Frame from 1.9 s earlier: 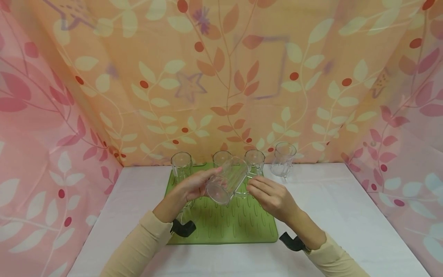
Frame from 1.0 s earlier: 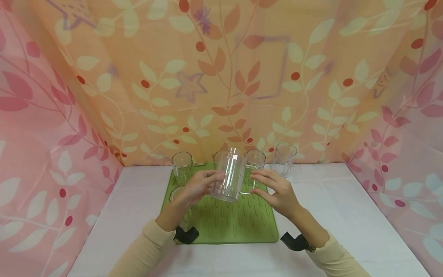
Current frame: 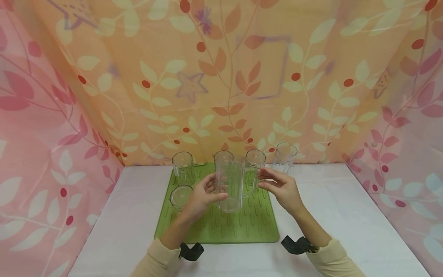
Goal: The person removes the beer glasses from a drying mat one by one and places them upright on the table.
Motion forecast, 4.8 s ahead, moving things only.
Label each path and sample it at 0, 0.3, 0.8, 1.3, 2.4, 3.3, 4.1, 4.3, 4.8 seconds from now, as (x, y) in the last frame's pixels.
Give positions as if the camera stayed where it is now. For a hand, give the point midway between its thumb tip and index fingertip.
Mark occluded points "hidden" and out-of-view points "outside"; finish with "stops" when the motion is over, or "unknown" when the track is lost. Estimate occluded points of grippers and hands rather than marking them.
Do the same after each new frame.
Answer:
clear glass beer mug: (231, 186) (232, 189) (233, 191) (234, 191) (235, 191) (247, 171) (276, 147) (284, 144) (304, 140)
left hand: (224, 185) (225, 189) (227, 193) (228, 193) (229, 193) (219, 186) (181, 182) (172, 187) (159, 201)
right hand: (259, 178) (257, 180) (255, 184) (256, 184) (258, 183) (270, 169) (298, 151) (305, 149) (325, 147)

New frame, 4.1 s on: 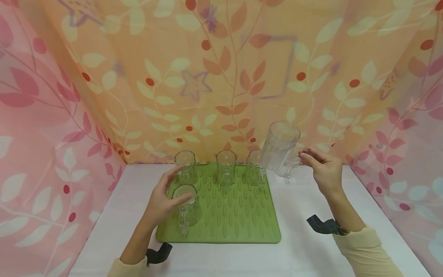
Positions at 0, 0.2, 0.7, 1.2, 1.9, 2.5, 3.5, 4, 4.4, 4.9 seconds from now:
clear glass beer mug: (280, 148) (288, 145) (308, 141) (321, 141) (324, 152) (313, 162) (308, 162) stops
left hand: (184, 182) (175, 186) (161, 200) (164, 208) (167, 221) (167, 224) (164, 228) stops
right hand: (302, 152) (310, 150) (329, 148) (340, 150) (339, 162) (326, 170) (318, 171) (317, 172) (319, 180) (286, 189)

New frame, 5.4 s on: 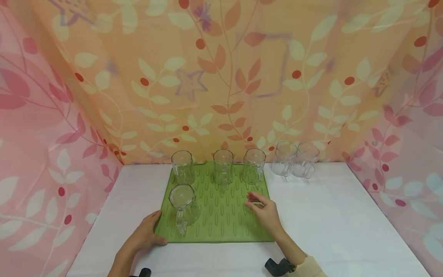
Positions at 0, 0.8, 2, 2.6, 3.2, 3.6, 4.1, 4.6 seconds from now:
clear glass beer mug: (184, 205) (184, 205) (184, 204) (184, 203) (190, 202) (194, 202) (198, 202) (203, 203)
right hand: (245, 198) (199, 215) (177, 231) (179, 230) (195, 223) (203, 217) (212, 210) (219, 207)

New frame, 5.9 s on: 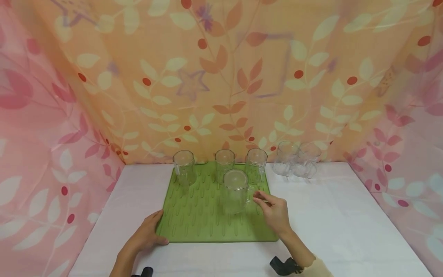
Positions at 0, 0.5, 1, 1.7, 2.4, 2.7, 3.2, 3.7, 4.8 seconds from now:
clear glass beer mug: (235, 192) (245, 188) (248, 186) (249, 185) (249, 184) (248, 182) (247, 177) (247, 175) (239, 176)
left hand: (163, 228) (163, 227) (163, 228) (163, 228) (163, 228) (163, 229) (162, 229) (162, 229) (201, 185)
right hand: (253, 197) (262, 195) (265, 195) (265, 194) (266, 193) (266, 191) (266, 186) (264, 187) (258, 189)

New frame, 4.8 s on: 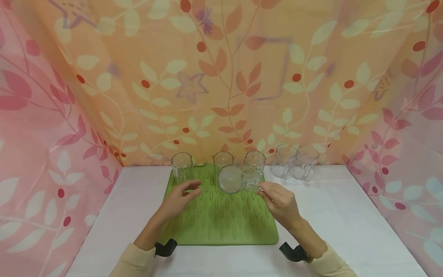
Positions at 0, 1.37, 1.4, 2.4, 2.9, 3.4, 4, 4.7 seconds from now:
clear glass beer mug: (237, 178) (231, 187) (231, 187) (229, 190) (229, 189) (227, 183) (224, 186) (227, 192)
left hand: (199, 187) (220, 182) (221, 183) (221, 188) (221, 187) (219, 185) (215, 189) (217, 197)
right hand: (257, 191) (249, 199) (249, 199) (247, 202) (244, 203) (249, 192) (254, 185) (252, 188)

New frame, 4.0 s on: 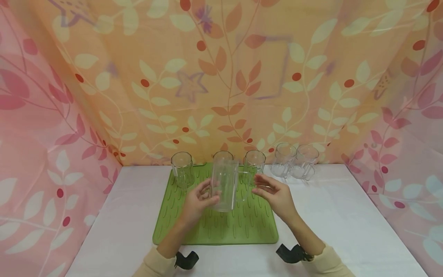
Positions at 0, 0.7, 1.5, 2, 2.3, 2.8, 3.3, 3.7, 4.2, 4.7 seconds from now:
clear glass beer mug: (224, 185) (227, 192) (229, 194) (232, 193) (238, 186) (255, 170) (277, 157) (293, 152) (315, 145) (331, 143)
left hand: (215, 189) (217, 196) (219, 198) (221, 196) (218, 194) (203, 196) (187, 202) (177, 207) (167, 218) (165, 225)
right hand: (254, 185) (252, 187) (252, 189) (254, 188) (261, 182) (279, 171) (299, 164) (317, 160) (336, 156) (351, 154)

